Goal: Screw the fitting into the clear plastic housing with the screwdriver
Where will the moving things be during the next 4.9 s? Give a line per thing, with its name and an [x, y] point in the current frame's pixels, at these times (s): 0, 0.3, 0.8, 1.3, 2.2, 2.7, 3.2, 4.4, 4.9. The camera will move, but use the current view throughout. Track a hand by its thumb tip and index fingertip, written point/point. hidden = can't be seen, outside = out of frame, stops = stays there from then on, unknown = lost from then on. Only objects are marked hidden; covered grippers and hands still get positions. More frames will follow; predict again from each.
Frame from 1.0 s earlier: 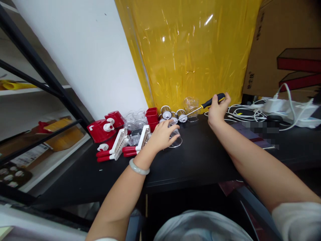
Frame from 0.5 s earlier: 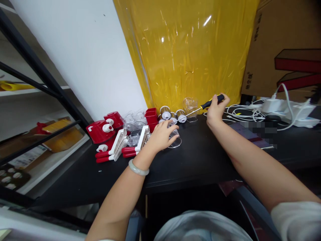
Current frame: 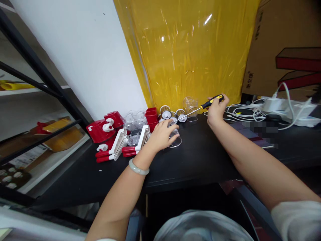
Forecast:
left hand: [178, 135]/[178, 129] [178, 135]/[178, 129] [177, 135]/[177, 129] [178, 135]/[177, 128] [177, 135]/[178, 129] [177, 135]/[178, 129] [177, 135]/[172, 121] stops
right hand: [217, 97]/[220, 94] [215, 95]/[219, 96] [216, 101]/[219, 99] [214, 98]/[216, 99] stops

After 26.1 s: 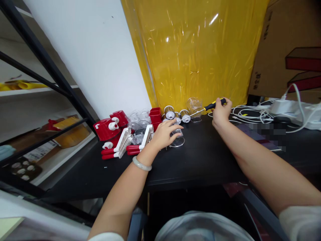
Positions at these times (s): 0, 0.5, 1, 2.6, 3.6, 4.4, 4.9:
left hand: [180, 134]/[182, 129] [180, 134]/[182, 128] [180, 134]/[178, 121] [180, 134]/[178, 121] [180, 134]/[178, 121] [180, 134]/[181, 127] [180, 134]/[181, 127]

